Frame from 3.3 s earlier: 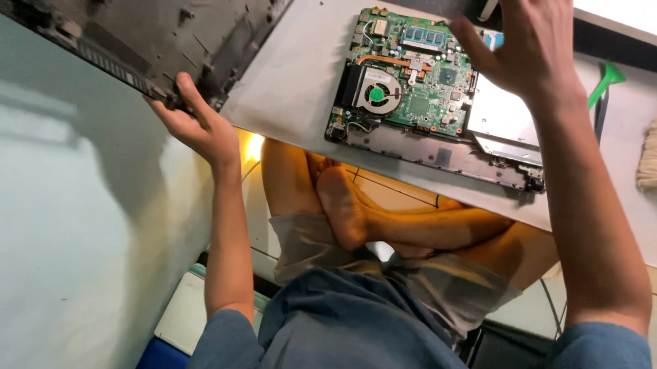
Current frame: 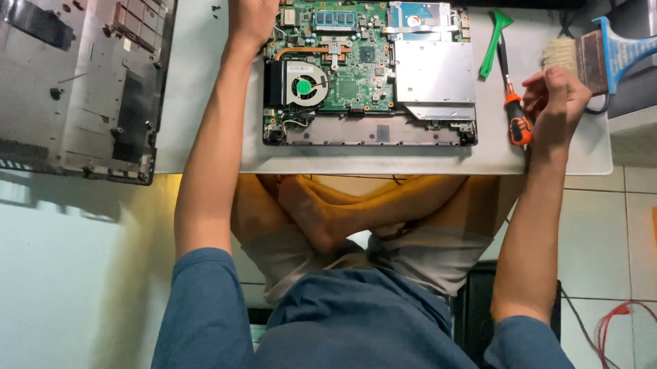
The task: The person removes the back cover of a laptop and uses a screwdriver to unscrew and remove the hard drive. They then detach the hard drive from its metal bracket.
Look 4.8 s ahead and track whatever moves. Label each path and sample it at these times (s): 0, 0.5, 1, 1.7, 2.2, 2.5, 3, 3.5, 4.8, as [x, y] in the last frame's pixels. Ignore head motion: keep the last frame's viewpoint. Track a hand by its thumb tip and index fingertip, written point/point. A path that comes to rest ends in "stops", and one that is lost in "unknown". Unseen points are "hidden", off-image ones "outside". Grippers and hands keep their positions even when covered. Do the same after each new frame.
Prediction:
right hand: [551, 69]/[526, 86] [545, 78]/[528, 90] [530, 99]/[523, 109] [517, 105]/[505, 115] [495, 91]/[481, 107] [508, 93]/[489, 106] [516, 91]/[504, 106] [511, 88]/[504, 104] [387, 31]/[387, 27]

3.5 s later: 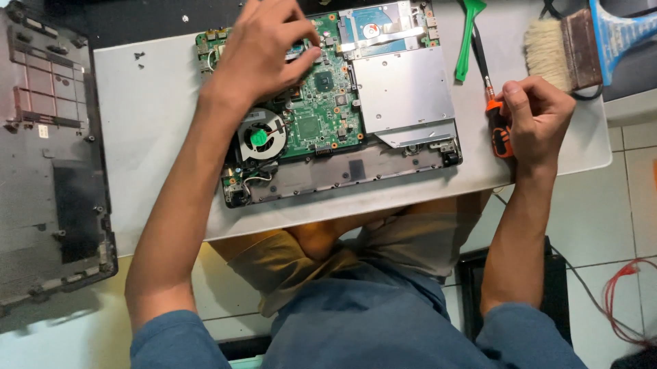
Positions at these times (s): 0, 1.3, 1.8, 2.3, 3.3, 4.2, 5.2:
right hand: [512, 84]/[504, 101] [357, 37]/[356, 34] [339, 38]/[344, 34] [342, 39]/[340, 31] [348, 39]/[342, 30] [353, 46]/[339, 39] [358, 50]/[343, 40]

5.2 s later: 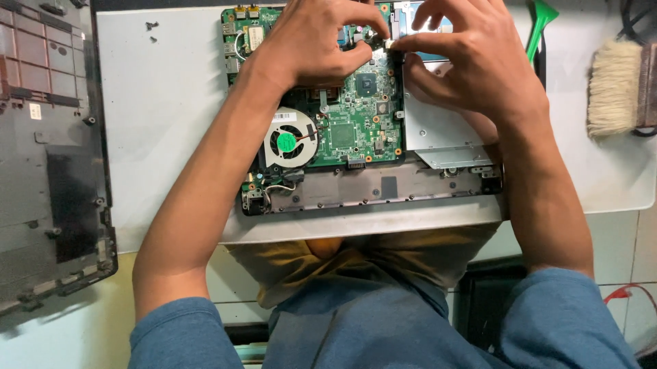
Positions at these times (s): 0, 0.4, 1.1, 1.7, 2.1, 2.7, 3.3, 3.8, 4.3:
left hand: [363, 44]/[382, 37] [365, 47]/[382, 42] [372, 55]/[377, 46] [388, 59]/[379, 50] [368, 47]/[382, 38] [363, 47]/[383, 36] [374, 54]/[377, 53] [357, 54]/[381, 45] [350, 69]/[372, 54]
right hand: [411, 59]/[396, 46] [409, 57]/[403, 44] [413, 51]/[406, 47] [411, 50]/[403, 47] [399, 53]/[394, 43] [399, 66]/[393, 42] [456, 11]/[446, 2] unknown

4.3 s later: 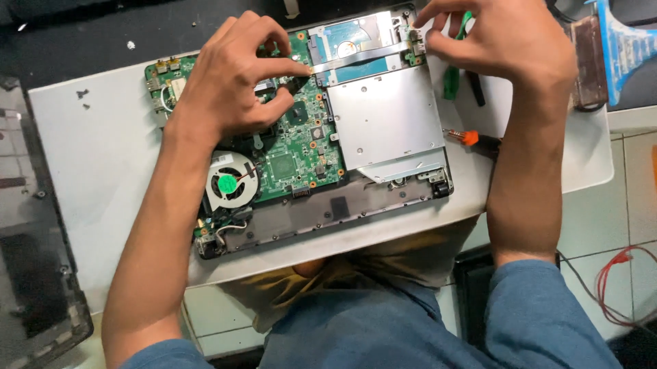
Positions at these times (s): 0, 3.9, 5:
orange and black screwdriver: [481, 142] hidden [505, 50]
black curved tweezers: [474, 84] [474, 84] [463, 8]
left hand: [288, 87]/[307, 69] [287, 4]/[289, 11] outside

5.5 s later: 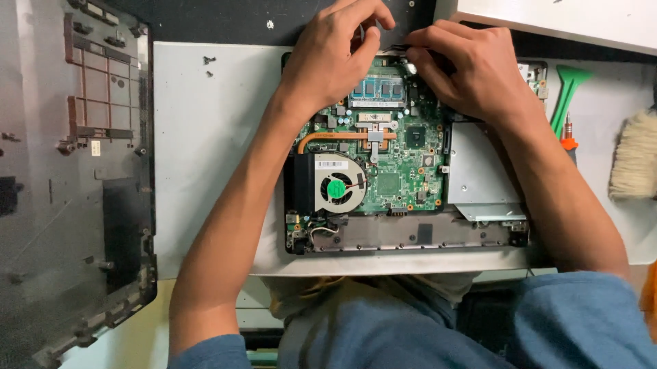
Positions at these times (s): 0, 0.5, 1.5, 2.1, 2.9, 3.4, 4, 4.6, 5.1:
black curved tweezers: [409, 48] [402, 54] [400, 57] [398, 56] [413, 54] [421, 55] [403, 59] [412, 56] [454, 33]
left hand: [374, 29]/[386, 34] [370, 30]/[382, 34] [369, 28]/[379, 32] [369, 29]/[379, 32] [369, 28]/[380, 33] [369, 31]/[379, 33] [370, 30]/[379, 32] [369, 30]/[380, 33] [384, 38]/[389, 38]
right hand: [414, 51]/[410, 45] [411, 52]/[407, 49] [408, 48]/[413, 63] [409, 53]/[407, 55] [413, 51]/[409, 50] [423, 50]/[417, 49] [408, 55]/[410, 56] [422, 43]/[420, 52] [440, 27]/[441, 25]

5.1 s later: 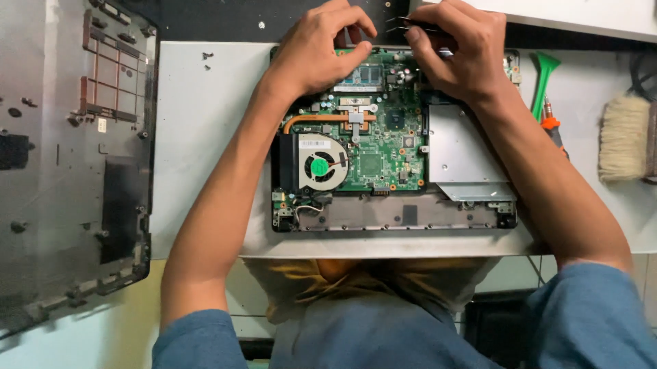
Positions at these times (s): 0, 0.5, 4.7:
orange and black screwdriver: [552, 131] hidden [480, 18]
black curved tweezers: [419, 26] [475, 33] [570, 99]
left hand: [366, 39]/[370, 40] [350, 26]/[344, 35] [335, 41]/[338, 25]
right hand: [411, 25]/[414, 25] [472, 30]/[469, 32] outside/[478, 25]

